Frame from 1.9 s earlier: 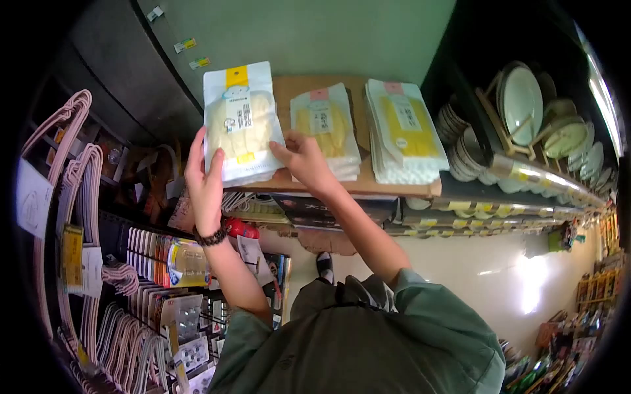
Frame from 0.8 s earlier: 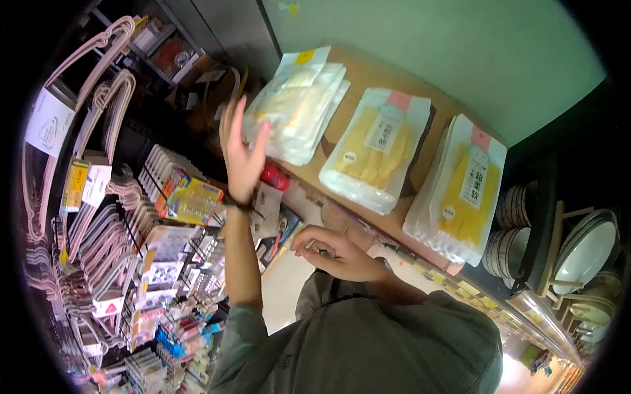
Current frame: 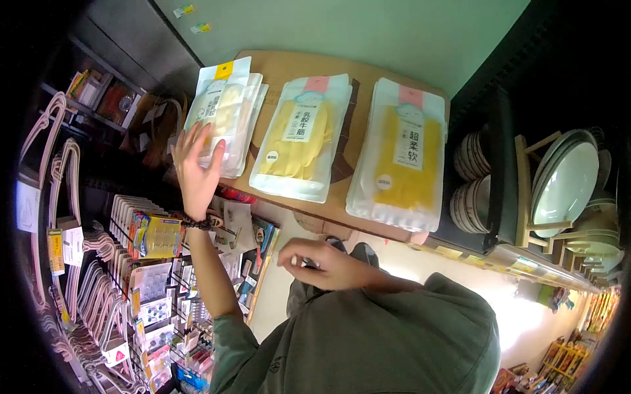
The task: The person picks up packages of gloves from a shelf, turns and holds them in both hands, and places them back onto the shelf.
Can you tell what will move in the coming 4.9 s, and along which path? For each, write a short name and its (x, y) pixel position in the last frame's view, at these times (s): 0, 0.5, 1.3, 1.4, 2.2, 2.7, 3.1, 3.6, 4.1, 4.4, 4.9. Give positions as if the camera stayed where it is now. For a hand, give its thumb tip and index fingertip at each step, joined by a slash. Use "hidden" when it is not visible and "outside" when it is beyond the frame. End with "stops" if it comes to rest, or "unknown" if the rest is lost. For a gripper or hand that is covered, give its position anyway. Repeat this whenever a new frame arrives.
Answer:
pale yellow glove package with pink tab: (302, 134) (308, 132) (277, 206) (266, 227) outside outside outside outside outside outside (284, 387)
left hand: (221, 145)/(209, 126) (301, 170)/(291, 141) (290, 271)/(259, 249) (280, 295)/(240, 276) outside outside outside outside outside outside outside/(266, 382)
right hand: (289, 270)/(282, 265) (336, 265)/(319, 242) (301, 269)/(297, 263) (295, 292)/(286, 283) outside outside outside outside outside outside outside/(294, 387)

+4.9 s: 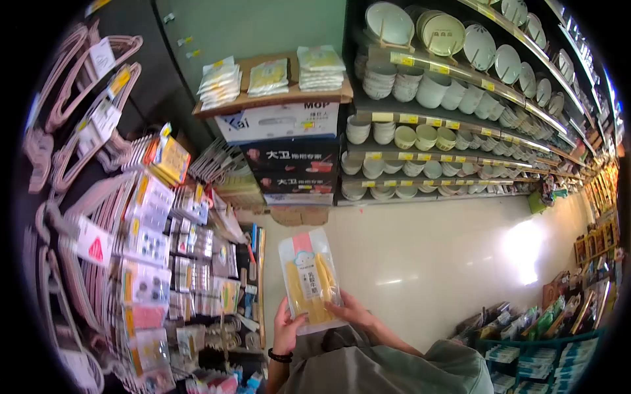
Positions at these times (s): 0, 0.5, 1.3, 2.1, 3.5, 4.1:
pale yellow glove package with pink tab: (312, 281) (272, 147) (272, 70) stops
bright yellow glove package with pink tab: (319, 58) (319, 58) (319, 58) (314, 50) outside outside
left hand: (305, 315)/(289, 293) (258, 171)/(249, 159) (267, 65)/(263, 57) (304, 70)/(300, 61) outside outside
right hand: (326, 303)/(325, 289) (285, 163)/(291, 149) (348, 79)/(345, 77) (335, 58)/(335, 58) outside outside

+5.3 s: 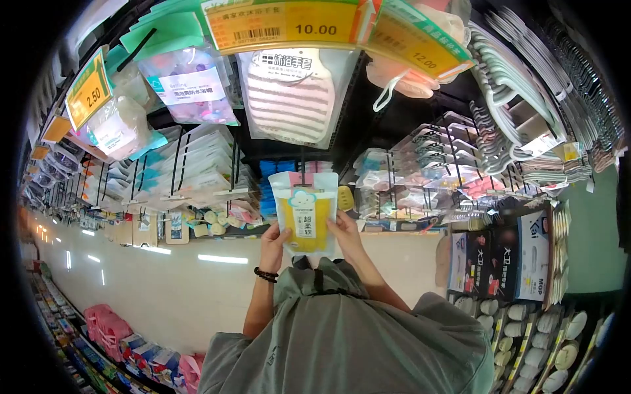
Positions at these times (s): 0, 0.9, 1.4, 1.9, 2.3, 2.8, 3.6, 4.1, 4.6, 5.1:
bright yellow glove package with pink tab: (305, 213) (308, 160) (309, 134) stops
bright yellow glove package with pink tab: hidden hidden (562, 286) (562, 286) (562, 286) (562, 286) (562, 286) (561, 288) (513, 298) (445, 329)
left hand: (290, 230)/(291, 219) (287, 161)/(286, 155) (381, 269)/(384, 264) (452, 314)/(456, 310) (476, 321)/(478, 320) (518, 299)/(520, 297) (564, 286)/(565, 282) (562, 304)/(567, 303) (515, 327)/(512, 313) (453, 348)/(445, 344)
right hand: (327, 221)/(325, 211) (331, 242)/(342, 221) (413, 265)/(414, 254) (479, 320)/(478, 312) (488, 340)/(487, 334) (521, 313)/(521, 309) (559, 306)/(559, 303) (555, 309)/(553, 301) (515, 329)/(513, 326) (466, 333)/(459, 324)

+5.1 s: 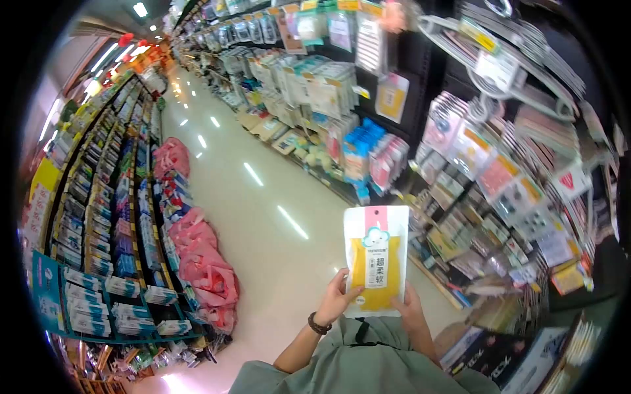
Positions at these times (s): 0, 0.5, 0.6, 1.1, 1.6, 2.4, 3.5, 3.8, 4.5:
bright yellow glove package with pink tab: (376, 261) (343, 174) (346, 168) (362, 133) (363, 121) (365, 117) (392, 99) stops
left hand: (362, 288)/(360, 272) (332, 191)/(327, 185) (334, 178)/(333, 175) (348, 132)/(352, 132) (348, 119)/(352, 118) (349, 115)/(353, 116) (373, 208)/(382, 211) (386, 246)/(398, 250) (455, 367)/(458, 371)
right hand: (390, 299)/(393, 280) (365, 189)/(365, 179) (365, 183)/(365, 175) (370, 148)/(373, 142) (365, 129)/(369, 127) (366, 131)/(376, 127) (369, 237)/(378, 247) (366, 276)/(369, 281) (417, 383)/(419, 383)

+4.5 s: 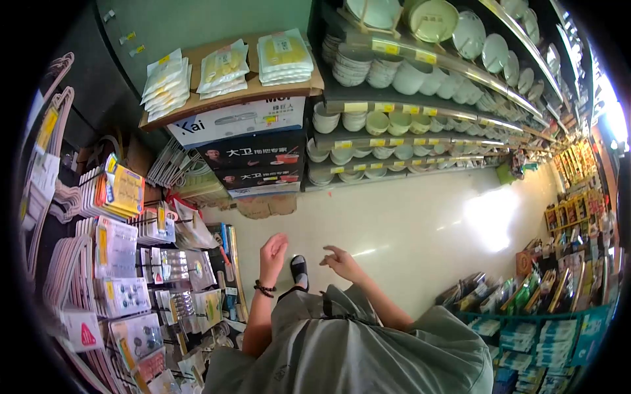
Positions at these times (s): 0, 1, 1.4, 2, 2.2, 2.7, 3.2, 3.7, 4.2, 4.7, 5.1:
bright yellow glove package with pink tab: (284, 50) (282, 48) (300, 55) (285, 181) (274, 284) outside outside outside outside outside outside
left hand: (285, 244)/(284, 235) (273, 64)/(268, 62) (299, 72)/(283, 61) (305, 224)/(299, 215) (302, 292)/(296, 287) (332, 386)/(328, 384) outside outside outside outside outside
right hand: (328, 258)/(325, 250) (305, 64)/(308, 63) (334, 68)/(332, 67) (326, 200)/(311, 195) (313, 267)/(299, 269) (309, 384)/(304, 392) outside outside outside outside outside

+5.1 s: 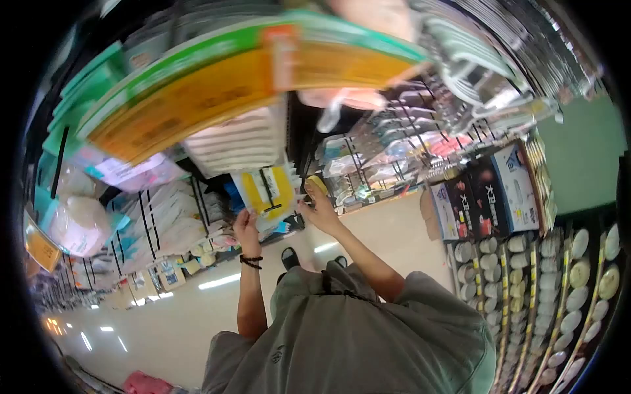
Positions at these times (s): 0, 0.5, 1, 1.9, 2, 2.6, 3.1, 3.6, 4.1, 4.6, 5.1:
bright yellow glove package with pink tab: (266, 191) (260, 150) stops
bright yellow glove package with pink tab: (551, 211) (551, 211) (551, 211) (551, 211) (551, 211) (551, 211) (551, 214) (537, 230) (501, 234) (436, 263) (394, 285)
left hand: (254, 211)/(254, 208) (299, 225)/(293, 215) (442, 270)/(450, 258) (517, 240)/(519, 236) (526, 237)/(528, 233) (552, 216)/(554, 209) (552, 215)/(551, 212) (537, 234)/(536, 230) (501, 252)/(500, 246) (460, 282)/(453, 276) (411, 287)/(404, 282)
right hand: (301, 203)/(308, 181) (400, 247)/(398, 239) (460, 274)/(459, 270) (526, 253)/(526, 250) (530, 250)/(530, 247) (555, 234)/(554, 233) (555, 233)/(554, 232) (535, 254)/(535, 252) (510, 254)/(505, 247) (471, 266)/(464, 263) (435, 261)/(424, 261)

